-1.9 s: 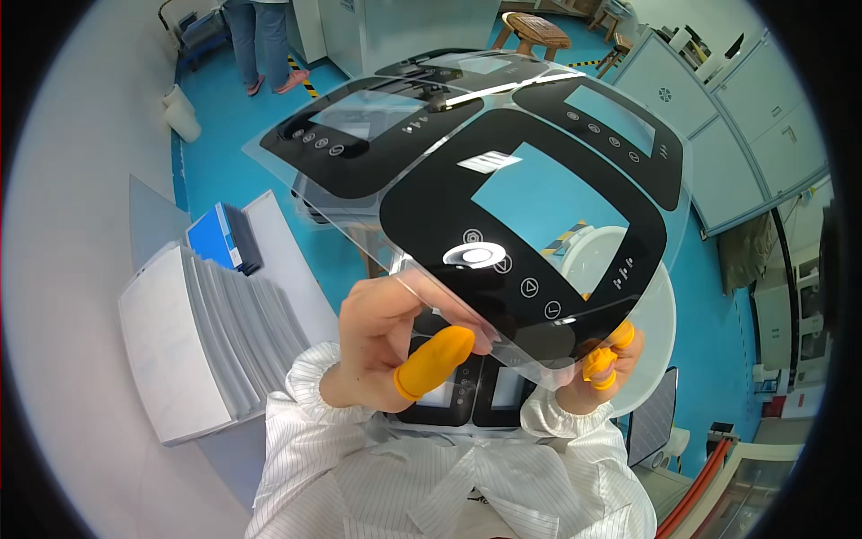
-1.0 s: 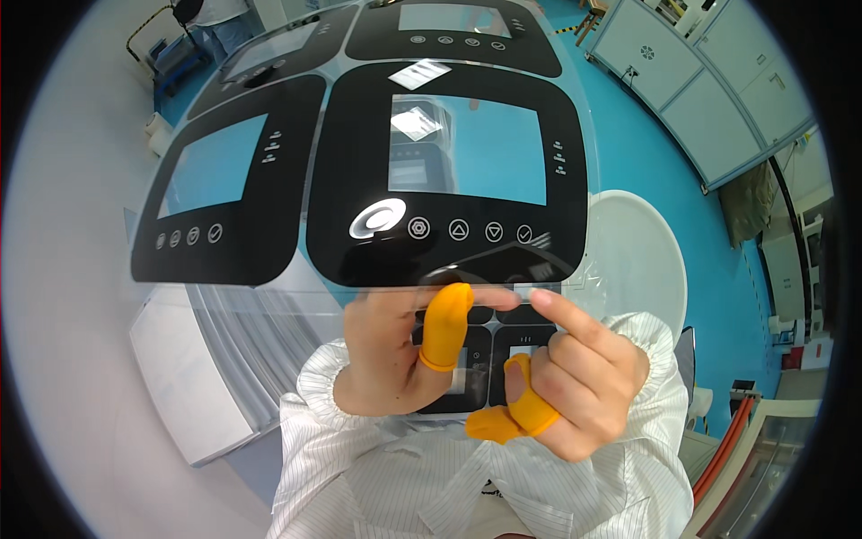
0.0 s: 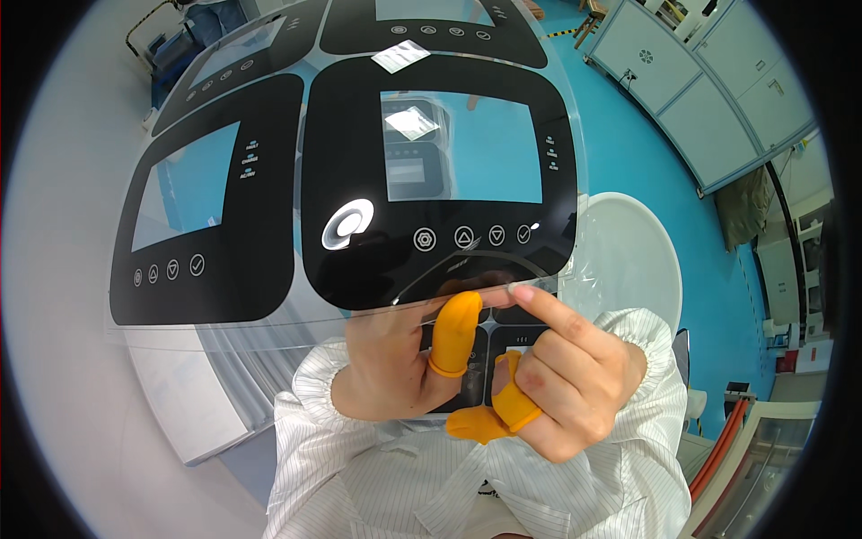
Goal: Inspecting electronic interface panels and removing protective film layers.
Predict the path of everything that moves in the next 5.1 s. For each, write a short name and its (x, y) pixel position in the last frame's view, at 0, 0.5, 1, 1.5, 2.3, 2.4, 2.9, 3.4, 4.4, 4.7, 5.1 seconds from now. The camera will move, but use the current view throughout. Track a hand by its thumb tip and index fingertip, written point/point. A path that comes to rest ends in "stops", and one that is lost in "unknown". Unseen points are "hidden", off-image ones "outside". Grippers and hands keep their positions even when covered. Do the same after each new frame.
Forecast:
clear sheet with four black panels: (343, 141) (356, 138) (377, 152) (382, 145) (354, 154) (332, 160) (328, 168) (338, 176) (353, 166) (354, 167) (362, 160)
left hand: (493, 331)/(496, 276) (471, 327)/(515, 289) (475, 330)/(486, 291) (463, 333)/(504, 331) (439, 369)/(442, 331) (399, 347)/(403, 325) (364, 336)/(401, 316) (338, 375)/(377, 311) (365, 411)/(379, 336) (368, 411)/(378, 334) (372, 392)/(377, 328)
right hand: (541, 417)/(553, 391) (541, 337)/(567, 289) (534, 382)/(552, 347) (507, 414)/(523, 397) (477, 380)/(491, 336) (456, 371)/(464, 332) (447, 407)/(445, 398) (457, 411)/(457, 394) (480, 388)/(503, 387) (604, 358)/(541, 324) (593, 373)/(530, 333)

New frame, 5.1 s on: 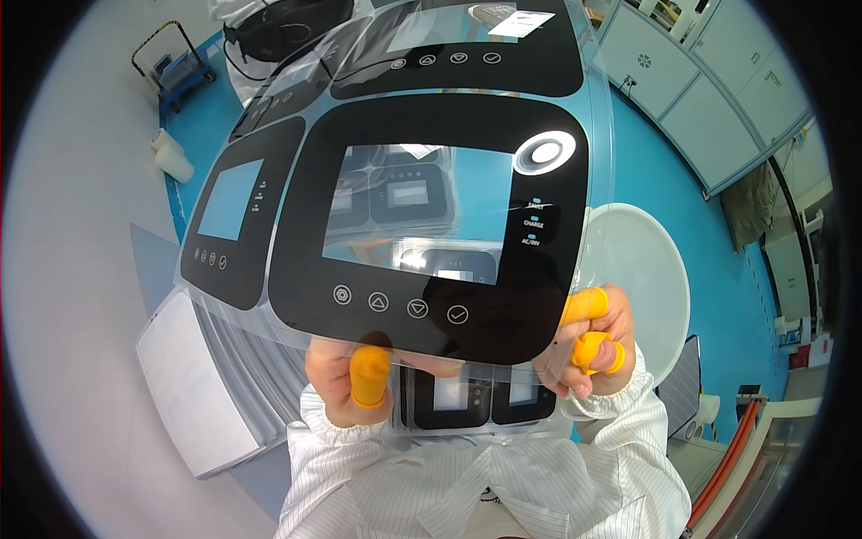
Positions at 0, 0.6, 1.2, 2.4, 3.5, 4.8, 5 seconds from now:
clear sheet with four black panels: (377, 162) (320, 148) (373, 138) (373, 166) stops
clear sheet with four black panels: (488, 380) (488, 380) (488, 380) (488, 380) (488, 380) (506, 351) (503, 352)
left hand: (389, 383)/(394, 310) (395, 287)/(410, 263) (391, 186)/(404, 189) (385, 231)/(393, 234) (392, 259)/(399, 236) (412, 294)/(424, 268) (411, 295)/(423, 268)
right hand: (602, 350)/(539, 315) (571, 309)/(556, 283) (596, 300)/(583, 294) unknown

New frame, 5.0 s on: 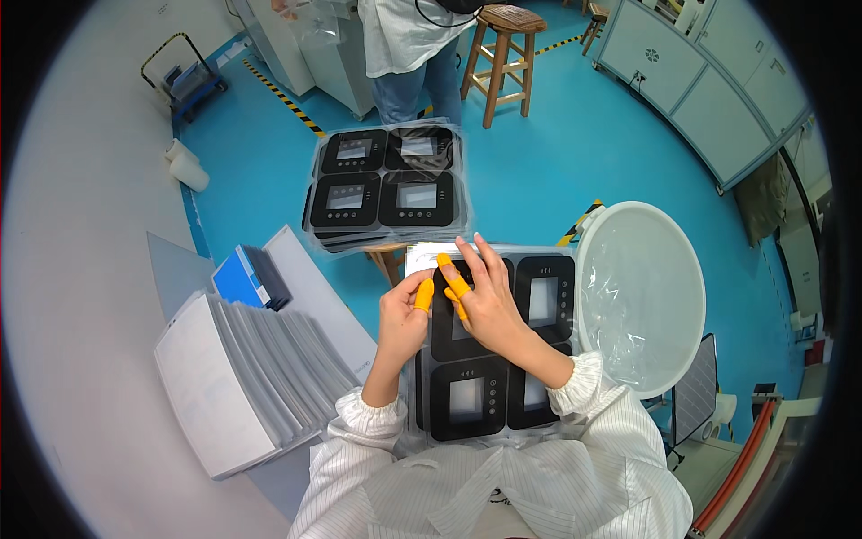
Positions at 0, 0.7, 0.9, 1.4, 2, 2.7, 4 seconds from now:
clear sheet with four black panels: (505, 350) (502, 350) (505, 342) (341, 222) (361, 193) (379, 144) (384, 186)
transparent protective film: (505, 350) (498, 343) (502, 338) (646, 293) (624, 311) (617, 322) hidden
left hand: (424, 298)/(435, 271) (427, 276)/(442, 267) (419, 257)/(440, 259) (229, 254)/(237, 242) (246, 222)/(255, 204) (297, 214)/(301, 197) (329, 271)/(309, 260)
right hand: (458, 296)/(447, 266) (463, 304)/(458, 295) (465, 309)/(457, 303) (711, 307)/(705, 297) (609, 365)/(621, 335) (639, 299)/(637, 289) (582, 285)/(575, 271)

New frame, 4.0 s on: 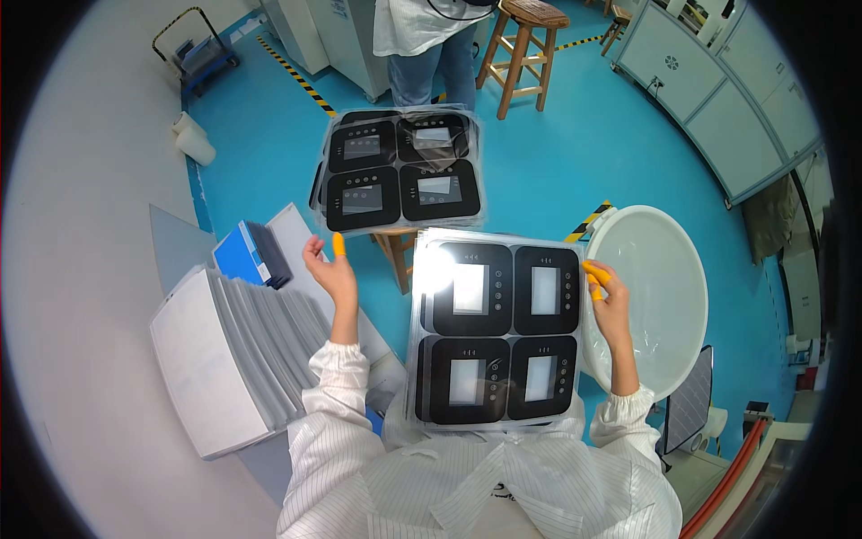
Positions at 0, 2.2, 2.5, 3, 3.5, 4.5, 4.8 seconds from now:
clear sheet with four black panels: (509, 337) (505, 337) (504, 337) (500, 335) (505, 338) (522, 332) (400, 268)
transparent protective film: hidden (504, 337) (504, 337) (504, 337) (505, 338) (516, 324) (487, 266)
left hand: (336, 249)/(316, 237) (384, 254)/(391, 247) (387, 256)/(394, 250) (395, 263)/(398, 249) (396, 271)/(398, 254) (428, 228)/(451, 235) (284, 215)/(295, 209)
right hand: (593, 282)/(587, 268) (446, 263)/(433, 244) (448, 264)/(438, 250) (447, 340)/(452, 334) (440, 267)/(440, 258) (473, 286)/(462, 273) (557, 338)/(549, 337)

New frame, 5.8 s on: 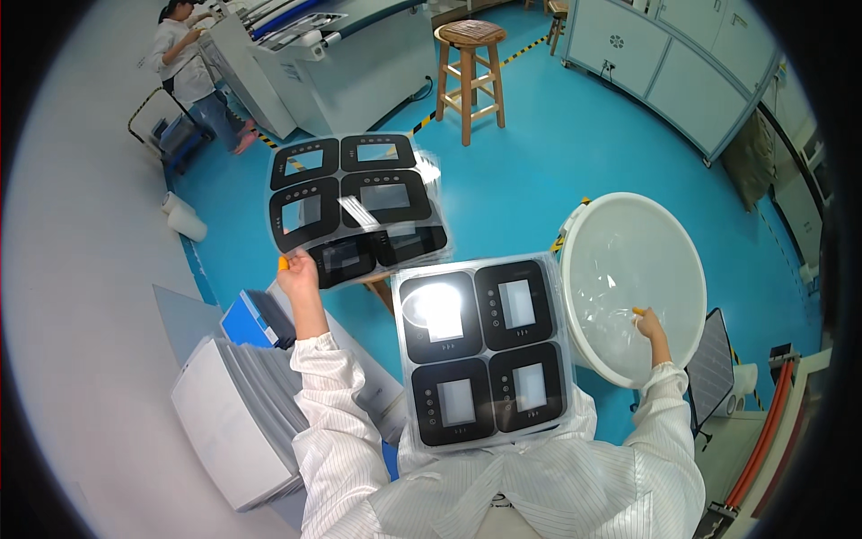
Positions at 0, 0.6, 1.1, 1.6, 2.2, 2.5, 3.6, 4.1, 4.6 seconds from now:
clear sheet with four black panels: (342, 182) (360, 199) (357, 206) stops
clear sheet with four black panels: (485, 353) (485, 353) (485, 353) (485, 353) (467, 355) (466, 357) (475, 358) (317, 289) (341, 246)
transparent protective film: hidden hidden hidden (481, 353) (481, 353) (480, 356) (482, 355) (636, 277) (623, 301)
left hand: (276, 255)/(277, 239) (292, 260)/(299, 245) (314, 269)/(288, 267) (370, 286)/(375, 270) (390, 288)/(380, 271) (381, 291)/(374, 280) (379, 297)/(396, 293) (215, 313)/(221, 302) (244, 263)/(250, 247)
right hand: (630, 322)/(632, 308) (628, 286)/(625, 276) (619, 268)/(613, 258) (558, 283)/(550, 266) (406, 301)/(390, 266) (415, 314)/(398, 290) (437, 335)/(430, 333) (707, 262)/(701, 252) (656, 289)/(662, 273)

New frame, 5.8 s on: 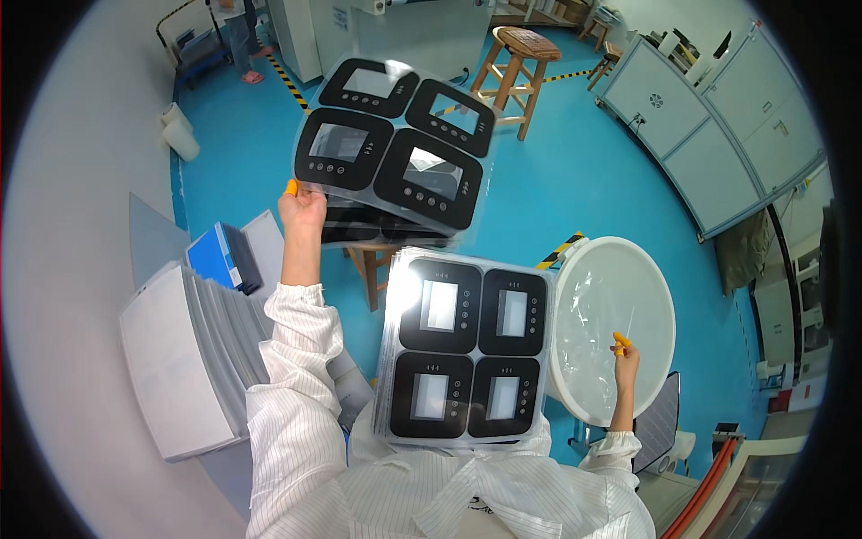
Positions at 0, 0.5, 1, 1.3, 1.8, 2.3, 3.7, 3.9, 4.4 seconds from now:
clear sheet with four black panels: (399, 135) (381, 157) (380, 176) stops
left hand: (291, 179)/(296, 168) (292, 206)/(298, 196) (307, 236)/(273, 226) (344, 244)/(338, 225) (390, 264)/(404, 243) (406, 252)/(412, 230) (390, 256)/(380, 230) (391, 263)/(380, 235) (395, 271)/(390, 249)
right hand: (619, 344)/(616, 336) (607, 338)/(604, 328) (605, 316)/(603, 304) (565, 302)/(558, 286) (486, 300)/(477, 281) (438, 276)/(434, 242) (425, 287)/(427, 255) (422, 286)/(427, 255) (436, 278)/(437, 265)

